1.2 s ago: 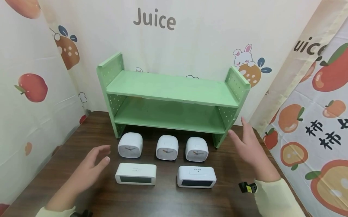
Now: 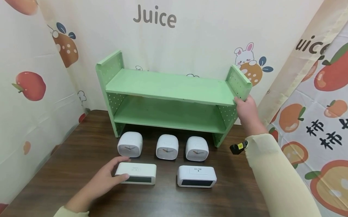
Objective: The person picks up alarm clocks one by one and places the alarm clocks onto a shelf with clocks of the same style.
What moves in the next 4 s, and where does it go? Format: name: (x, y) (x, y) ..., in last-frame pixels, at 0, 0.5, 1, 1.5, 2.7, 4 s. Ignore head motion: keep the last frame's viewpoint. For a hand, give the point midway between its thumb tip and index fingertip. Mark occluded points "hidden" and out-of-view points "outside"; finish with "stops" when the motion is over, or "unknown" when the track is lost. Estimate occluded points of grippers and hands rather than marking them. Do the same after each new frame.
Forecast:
cream-white rectangular digital clock: (135, 174) (135, 174) (136, 174) (136, 173) (149, 152) (175, 95)
left hand: (128, 167) (130, 168) (131, 171) (131, 169) (143, 147) (170, 86)

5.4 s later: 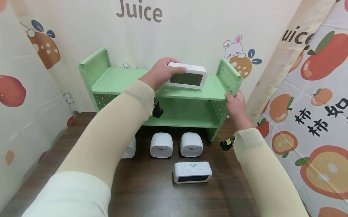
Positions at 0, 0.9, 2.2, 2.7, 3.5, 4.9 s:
cream-white rectangular digital clock: (186, 76) (195, 79) stops
left hand: (184, 67) (193, 70) (192, 68) (187, 62) (177, 79) (179, 151)

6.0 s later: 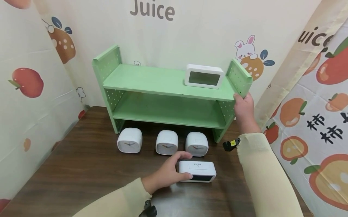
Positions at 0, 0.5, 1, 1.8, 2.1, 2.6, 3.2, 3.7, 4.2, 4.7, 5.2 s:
white rectangular digital clock: (197, 171) (197, 171) (197, 171) (197, 172) (197, 173) (197, 174) (197, 172) (189, 160) (178, 142) (159, 116) (149, 100)
left hand: (191, 167) (191, 170) (190, 170) (191, 170) (190, 171) (190, 171) (190, 169) (182, 156) (170, 136) (151, 110) (140, 91)

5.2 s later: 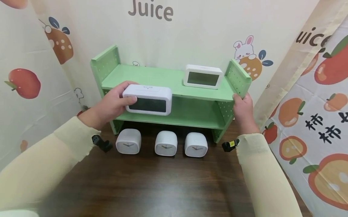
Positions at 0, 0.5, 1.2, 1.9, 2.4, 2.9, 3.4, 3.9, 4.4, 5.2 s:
white rectangular digital clock: (147, 100) (143, 77) (144, 65) (147, 68) (149, 70) (148, 70) (147, 69) stops
left hand: (139, 91) (134, 69) (137, 57) (141, 62) (143, 64) (139, 66) (136, 64) (133, 62) (131, 57) (117, 57)

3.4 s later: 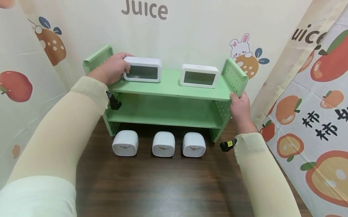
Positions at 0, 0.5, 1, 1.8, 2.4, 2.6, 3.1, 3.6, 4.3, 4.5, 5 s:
left hand: (130, 64) (128, 62) (125, 57) (110, 57) (100, 98) (106, 107) (110, 123) (114, 130) (123, 138) (124, 141) (124, 141)

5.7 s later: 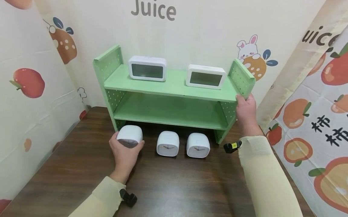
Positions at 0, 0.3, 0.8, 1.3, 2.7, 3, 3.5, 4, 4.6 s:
white rounded analog clock: (129, 137) (127, 132) (122, 117) (126, 103) (133, 100) (134, 102) (136, 102) stops
left hand: (128, 137) (127, 133) (122, 116) (125, 101) (131, 97) (133, 100) (134, 100) (135, 99) (117, 98)

